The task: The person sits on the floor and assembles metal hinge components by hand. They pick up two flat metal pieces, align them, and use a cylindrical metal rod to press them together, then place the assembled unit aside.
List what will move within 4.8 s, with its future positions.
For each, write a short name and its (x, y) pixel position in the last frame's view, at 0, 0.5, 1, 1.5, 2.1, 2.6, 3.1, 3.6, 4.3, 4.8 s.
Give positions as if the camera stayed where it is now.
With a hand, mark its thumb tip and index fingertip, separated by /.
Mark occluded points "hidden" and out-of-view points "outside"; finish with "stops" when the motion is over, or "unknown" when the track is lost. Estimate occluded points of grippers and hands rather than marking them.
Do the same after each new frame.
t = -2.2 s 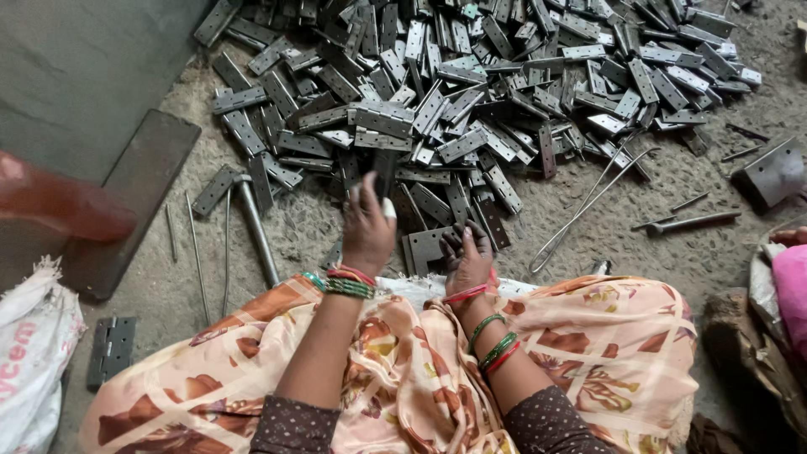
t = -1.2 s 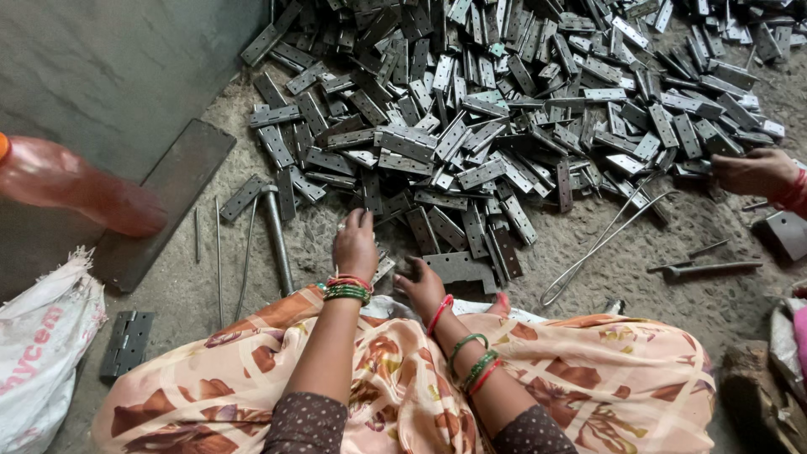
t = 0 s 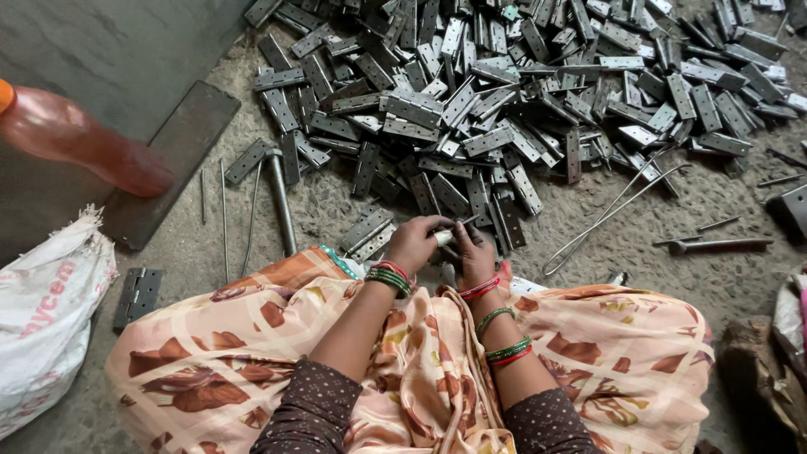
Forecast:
grey steel hinge: (450, 240) (439, 242) (411, 230) (393, 230) (372, 231) (372, 231) hidden hidden hidden hidden
grey steel hinge: (450, 197) (450, 197) (450, 197) (450, 197) (454, 234) (448, 239) (388, 221) (382, 224) (374, 227) hidden
grey steel hinge: hidden hidden hidden hidden (451, 200) (451, 200) (451, 200) (449, 212) (451, 234) (394, 232)
left hand: (442, 235)/(450, 220) (435, 239)/(439, 231) (383, 228)/(388, 216) (416, 213)/(434, 205) (421, 242)/(430, 217) (423, 244)/(437, 227) (372, 221)/(374, 214) (431, 215)/(435, 199) (444, 238)/(448, 225) (380, 218)/(385, 210)
right hand: (462, 226)/(455, 225) (450, 230)/(446, 223) (433, 238)/(432, 221) (475, 236)/(479, 226) (481, 233)/(487, 227) (457, 229)/(448, 227) (456, 231)/(459, 218) (491, 238)/(494, 231) (460, 228)/(457, 220) (451, 232)/(459, 216)

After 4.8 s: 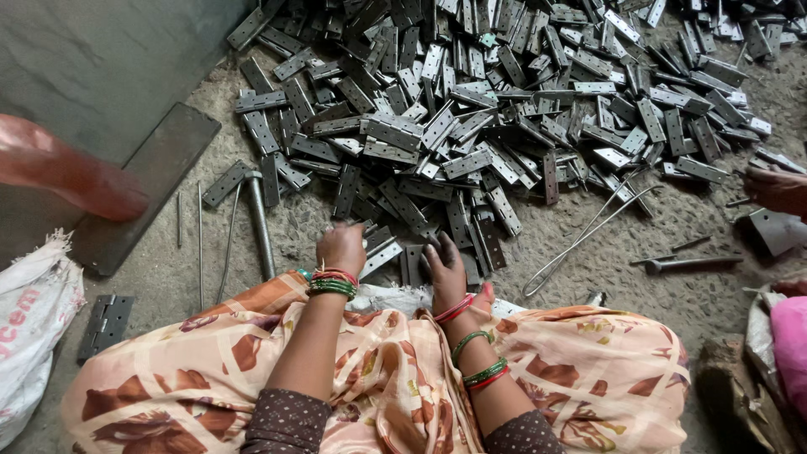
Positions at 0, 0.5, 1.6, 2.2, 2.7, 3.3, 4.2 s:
grey steel hinge: (403, 207) (418, 218) (419, 246) (385, 250) (385, 250) hidden hidden
shiny steel hinge: hidden hidden (398, 210) (407, 221) (428, 251) (392, 244) (392, 244)
left hand: (362, 237)/(367, 229) (402, 219)/(407, 215) (411, 247)/(414, 236) (396, 217)/(403, 209) (419, 256)/(424, 245) (357, 219)/(361, 206) (340, 208)/(332, 195)
right hand: (433, 251)/(441, 234) (450, 251)/(454, 238) (433, 252)/(428, 238) (438, 251)/(447, 237) (437, 242)/(429, 242) (413, 254)/(425, 242) (393, 266)/(394, 253)

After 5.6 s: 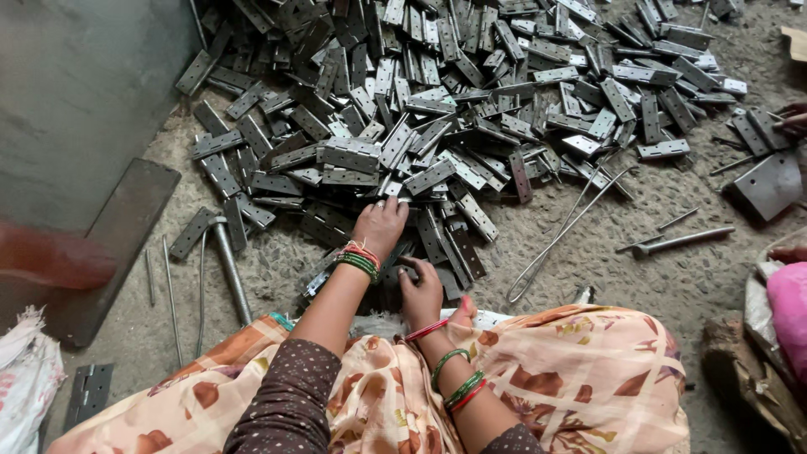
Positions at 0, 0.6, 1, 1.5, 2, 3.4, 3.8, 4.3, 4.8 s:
grey steel hinge: (397, 212) (413, 227) (399, 237) (378, 247) (345, 254) (345, 254) hidden hidden hidden
dark brownish hinge: (467, 253) (467, 253) (467, 253) (467, 253) (467, 253) (473, 224) (370, 258) (370, 278) (368, 279)
grey steel hinge: (351, 154) (351, 154) (351, 154) (351, 154) (351, 154) (351, 154) (351, 154) (349, 150) (343, 190)
left hand: (397, 217)/(402, 204) (413, 238)/(408, 201) (388, 242)/(390, 221) (354, 255)/(358, 244) (441, 231)/(447, 229) (390, 255)/(394, 235) (343, 254)/(349, 238) (342, 158)/(353, 133) (343, 192)/(344, 185)
right hand: (401, 270)/(403, 257) (419, 258)/(424, 242) (398, 263)/(399, 251) (431, 254)/(445, 239) (475, 253)/(489, 242) (465, 236)/(475, 228) (380, 269)/(386, 256) (383, 283)/(385, 258) (384, 273)/(390, 254)

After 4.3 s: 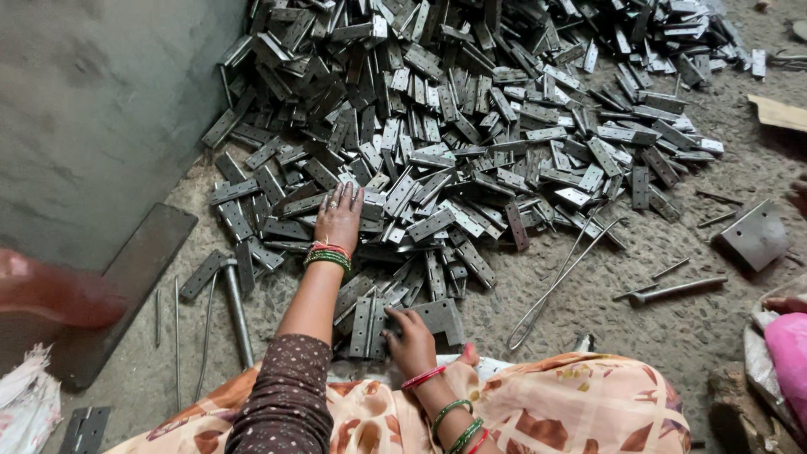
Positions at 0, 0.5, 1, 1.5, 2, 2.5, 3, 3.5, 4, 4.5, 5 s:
grey steel hinge: (357, 203) (349, 240) (361, 310) (359, 304) hidden hidden hidden hidden hidden hidden hidden
shiny steel hinge: (359, 220) (359, 220) (354, 200) (357, 205) (389, 304) (383, 302) (390, 291) (392, 309) (372, 300) (372, 300) hidden
dark steel hinge: hidden hidden hidden hidden hidden hidden (309, 204) (309, 204) (309, 204) (294, 220) (391, 309)
left hand: (350, 211)/(362, 188) (349, 243)/(351, 236) (345, 223)/(351, 214) (349, 209)/(350, 204) (367, 299)/(368, 298) (354, 211)/(353, 208) (392, 305)/(395, 294) (383, 307)/(385, 291) (293, 246)/(300, 232) (299, 227)/(306, 217) (377, 288)/(387, 271)
right hand: (385, 333)/(388, 308) (386, 323)/(393, 303) (387, 329)/(392, 303) (386, 327)/(391, 298) (391, 326)/(398, 299) (388, 325)/(396, 296) (414, 299)/(407, 292) (414, 299)/(407, 290) (383, 317)/(385, 291) (384, 313)/(395, 287) (410, 299)/(408, 288)

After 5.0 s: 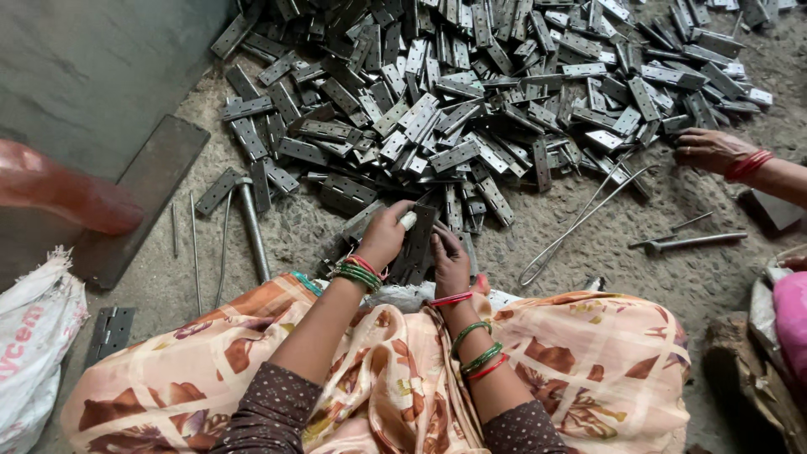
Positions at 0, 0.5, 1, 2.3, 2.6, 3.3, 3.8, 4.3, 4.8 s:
dark steel hinge: hidden hidden hidden (323, 124) (305, 146) (419, 239) (419, 236) (429, 237) (422, 241)
left hand: (402, 222)/(413, 206) (418, 229)/(413, 211) (421, 224)/(420, 208) (316, 133)/(328, 122) (314, 147)/(320, 141) (425, 255)/(415, 225) (433, 256)/(423, 225) (419, 246)/(425, 221) (401, 236)/(413, 214)
right hand: (434, 236)/(433, 225) (425, 242)/(424, 228) (428, 239)/(430, 222) (414, 258)/(436, 228) (415, 256)/(439, 226) (431, 234)/(424, 233) (434, 234)/(426, 229) stops

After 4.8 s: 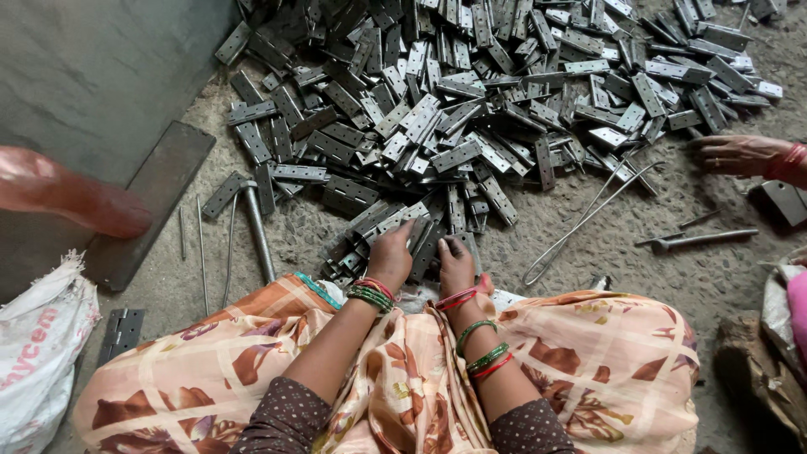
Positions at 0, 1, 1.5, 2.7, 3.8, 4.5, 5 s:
wide dark steel hinge: (349, 197) (396, 211) (417, 249) hidden hidden hidden hidden
shiny steel hinge: (300, 173) (300, 173) (299, 169) (420, 233) (422, 250) hidden hidden
grey steel hinge: (330, 146) (330, 146) (330, 146) (330, 146) (365, 149) (421, 237) (422, 236)
left hand: (403, 243)/(415, 220) (373, 217)/(368, 205) (296, 166)/(302, 162) (422, 247)/(425, 226) (393, 158)/(389, 153) (417, 264)/(420, 249) (413, 256)/(410, 237)
right hand: (442, 241)/(437, 239) (432, 242)/(436, 237) (426, 249)/(436, 239) (435, 237)/(430, 237) (435, 254)/(458, 232) (437, 245)/(435, 239) (438, 239)/(435, 234)

